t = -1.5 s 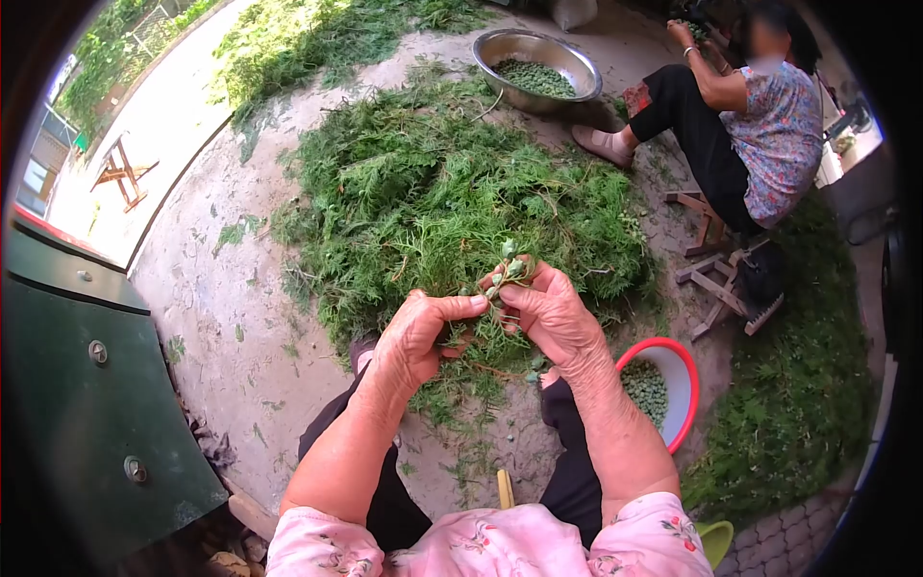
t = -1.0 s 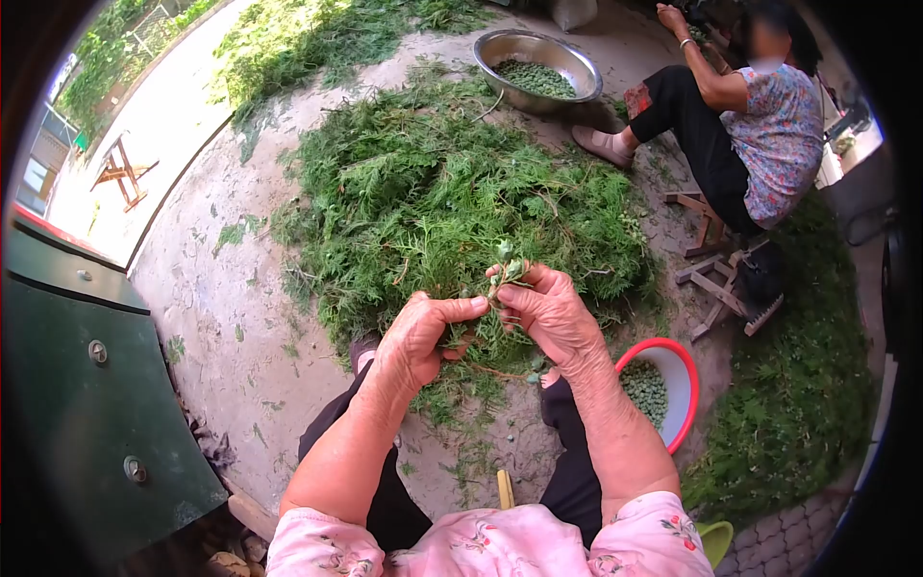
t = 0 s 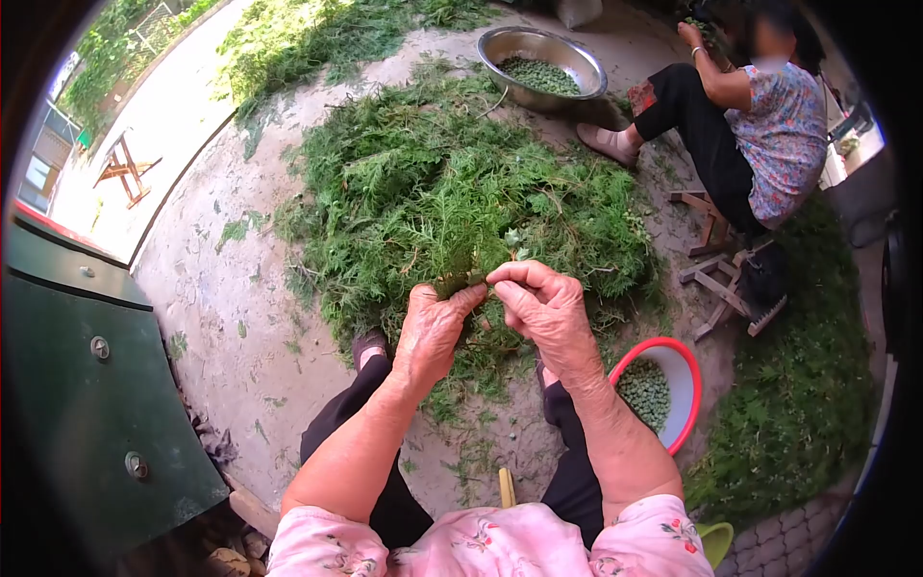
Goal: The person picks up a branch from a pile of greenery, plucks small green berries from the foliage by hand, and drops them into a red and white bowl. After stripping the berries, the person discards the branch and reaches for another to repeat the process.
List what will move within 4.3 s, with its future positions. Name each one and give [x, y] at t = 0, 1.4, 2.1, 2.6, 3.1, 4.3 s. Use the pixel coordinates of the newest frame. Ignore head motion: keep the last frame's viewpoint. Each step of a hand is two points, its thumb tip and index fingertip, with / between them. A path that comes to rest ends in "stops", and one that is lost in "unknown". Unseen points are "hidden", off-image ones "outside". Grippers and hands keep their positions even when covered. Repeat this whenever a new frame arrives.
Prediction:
small green cypress sprig: [459, 260] [475, 264] [477, 267] [462, 269] [470, 269] [489, 288]
left hand: [486, 286]/[489, 278] [504, 302]/[494, 288] [511, 303]/[499, 292] [494, 303]/[480, 296] [495, 309]/[486, 298] [519, 329]/[517, 309]
right hand: [505, 287]/[498, 275] [540, 251]/[531, 243] [555, 247]/[541, 264] [577, 236]/[564, 240] [525, 271]/[527, 270] [521, 282]/[516, 270]

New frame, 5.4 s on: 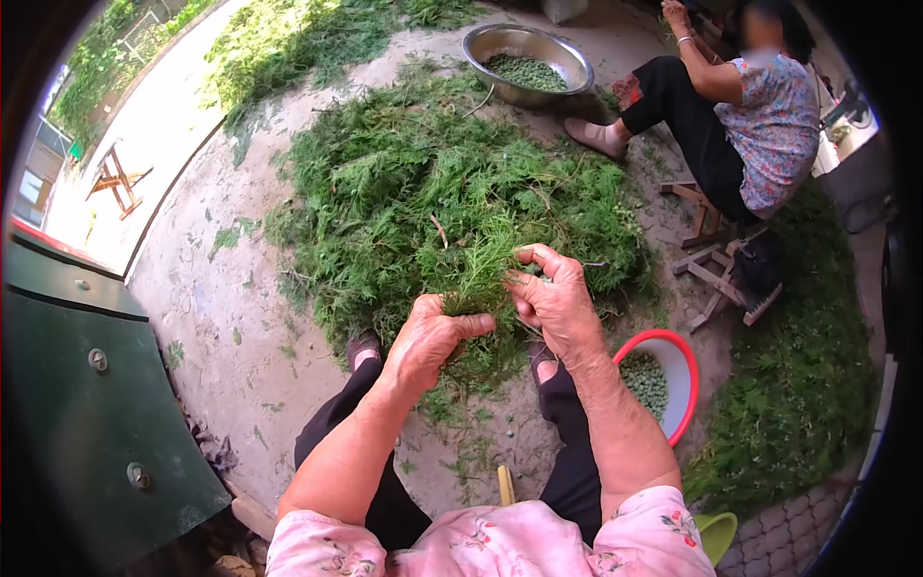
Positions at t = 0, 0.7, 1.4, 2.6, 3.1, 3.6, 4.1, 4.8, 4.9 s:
small green cypress sprig: [473, 283] [451, 277] [448, 271] [442, 269] [438, 272] [450, 275] [467, 273] stops
handful of small green berries: hidden [570, 273] [565, 267] [589, 297] hidden hidden hidden hidden hidden
left hand: [499, 323]/[498, 309] [463, 285]/[460, 289] [441, 273]/[454, 279] [423, 265]/[426, 262] [407, 259]/[415, 252] [452, 274]/[448, 272] [502, 313]/[494, 291] [505, 324]/[503, 296] [506, 325]/[504, 295]
right hand: [503, 274]/[502, 264] [570, 241]/[562, 232] [592, 227]/[551, 230] [571, 251]/[560, 252] [534, 280]/[527, 261] [528, 279]/[524, 269] [515, 284]/[514, 269] [498, 302]/[497, 280] [499, 297]/[500, 278]

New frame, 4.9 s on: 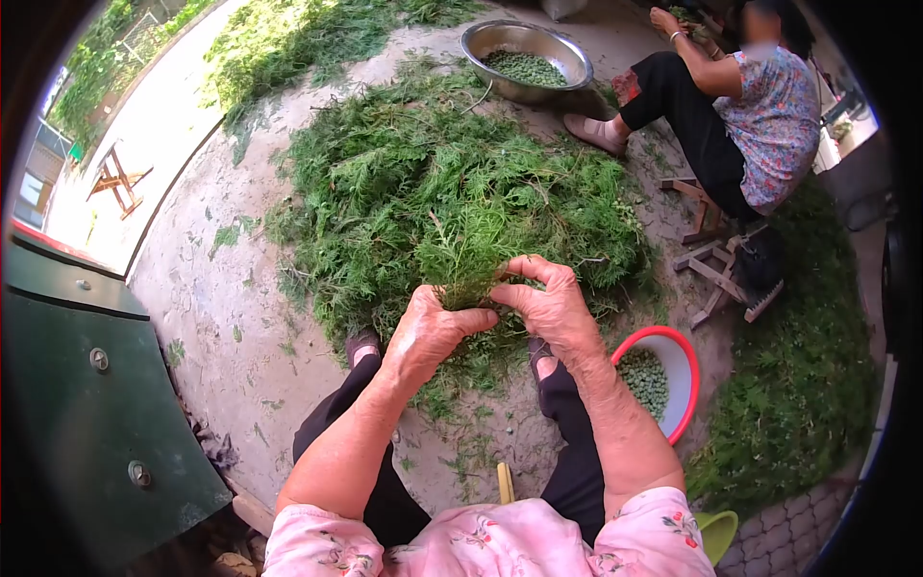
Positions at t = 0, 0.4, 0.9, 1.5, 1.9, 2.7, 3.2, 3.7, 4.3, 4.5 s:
small green cypress sprig: [464, 268] [454, 269] [461, 272] [460, 270] [459, 271] [442, 268] [443, 272] [402, 301] [379, 400] [337, 441]
handful of small green berries: hidden [571, 290] [538, 313] [536, 315] [535, 316] [547, 310] [558, 296] [681, 346] hidden hidden
left hand: [501, 319]/[499, 289] [491, 310]/[473, 282] [490, 310]/[481, 286] [466, 338]/[478, 300] [470, 335]/[487, 315] [453, 321]/[461, 287] [472, 313]/[467, 296] [390, 292]/[409, 307] [369, 387]/[395, 361] [344, 443]/[336, 390]
right hand: [494, 291]/[495, 272] [568, 237]/[564, 233] [516, 266]/[513, 268] [511, 272]/[517, 266] [526, 271]/[523, 266] [532, 264]/[523, 265] [551, 241]/[549, 245] [682, 316]/[678, 309] [709, 380]/[705, 379] [716, 377]/[713, 377]

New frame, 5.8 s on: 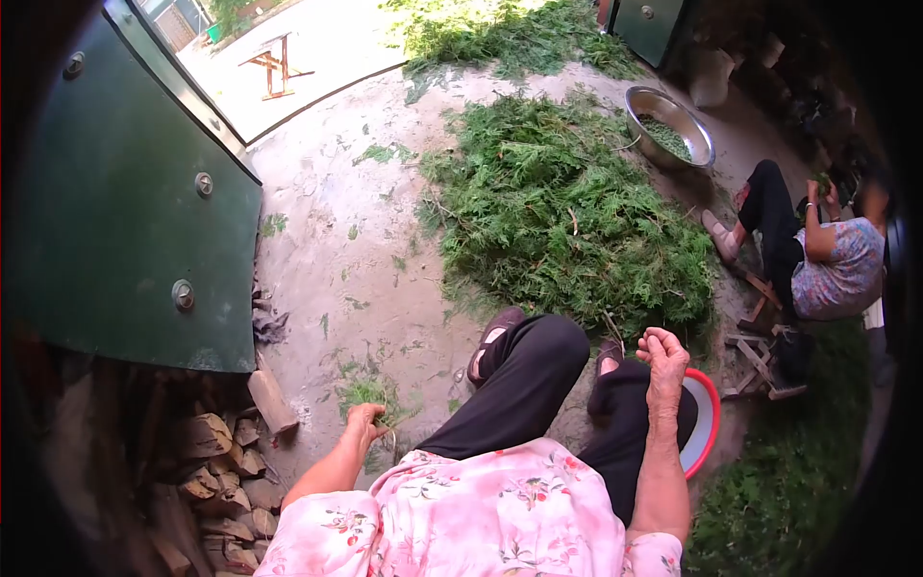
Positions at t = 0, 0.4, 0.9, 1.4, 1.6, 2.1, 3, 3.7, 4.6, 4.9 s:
small green cypress sprig: [371, 398] [399, 152] hidden hidden hidden hidden hidden hidden hidden hidden
large cypress branch with woody stem: hidden hidden [495, 225] [495, 225] [495, 225] [500, 232] [610, 189] [656, 290] [643, 259] [641, 256]
left hand: [382, 407]/[378, 405] [378, 152]/[379, 165] [474, 259]/[478, 257] [493, 273]/[504, 268] [477, 258]/[477, 259] [495, 254]/[501, 246] [603, 196]/[616, 172] [593, 389]/[603, 388] [618, 218]/[624, 217] [644, 228]/[645, 220]
right hand: [652, 336]/[648, 329] [629, 338]/[624, 333] [627, 342]/[620, 341] [629, 337]/[622, 337] [624, 344]/[619, 341] [626, 341]/[621, 338] [601, 319]/[589, 321] [675, 269]/[660, 263] [660, 251]/[652, 247] [653, 246]/[643, 243]

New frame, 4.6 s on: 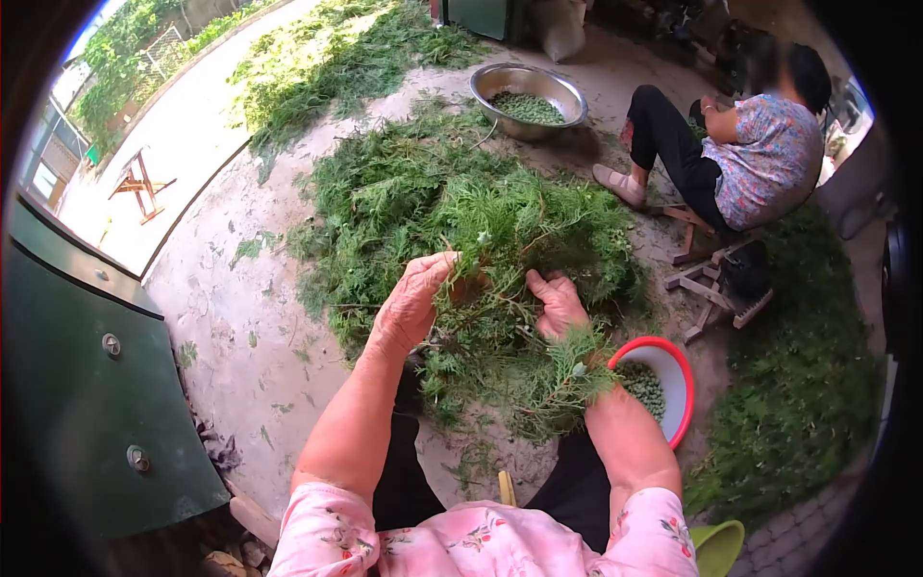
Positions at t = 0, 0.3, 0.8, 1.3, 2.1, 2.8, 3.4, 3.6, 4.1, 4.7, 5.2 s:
large cypress branch with woody stem: [498, 303] [494, 301] [484, 297] [468, 293] [493, 285] [502, 290] [495, 294] [501, 288] [502, 283] [487, 295] [472, 297]
handful of small green berries: hidden hidden hidden hidden hidden [574, 261] [572, 266] [572, 268] [571, 272] [557, 288] [548, 298]
left hand: [450, 266]/[462, 257] [476, 277]/[485, 253] [471, 253]/[483, 253] [491, 290]/[492, 284] [519, 270]/[511, 282] [516, 261]/[522, 272] [518, 280]/[505, 292] [518, 269]/[515, 288] [505, 249]/[513, 258] [454, 226]/[471, 229] [419, 209]/[442, 204]
right hand: [528, 271]/[518, 268] [520, 263]/[510, 262] [534, 266]/[535, 276] [503, 262]/[501, 243] [532, 249]/[531, 236] [581, 229]/[570, 230] [527, 273]/[519, 255] [527, 254]/[532, 243] [573, 235]/[564, 243] [557, 254]/[550, 254] [539, 270]/[536, 276]

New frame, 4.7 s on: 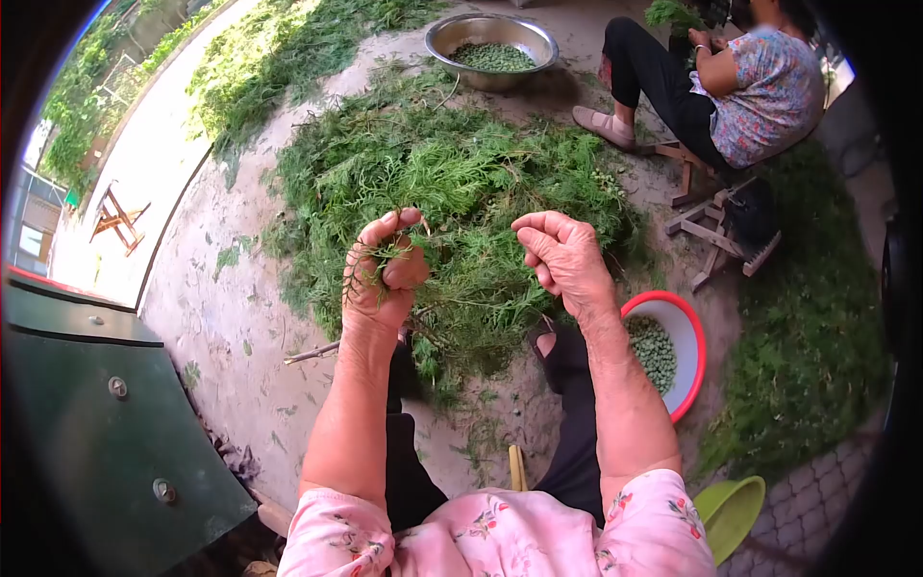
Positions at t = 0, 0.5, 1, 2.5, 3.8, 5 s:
large cypress branch with woody stem: [436, 300] [420, 302] [417, 297] [452, 265] [460, 281] [448, 300]
left hand: [389, 219]/[411, 218] [344, 208]/[366, 198] [329, 208]/[346, 192] [462, 248]/[464, 243] [479, 262]/[481, 252] [488, 264]/[480, 276]
right hand: [524, 230]/[517, 230] [509, 247]/[506, 255] [491, 347]/[481, 302] [465, 316]/[447, 291] [514, 241]/[515, 234] [485, 252]/[482, 241]

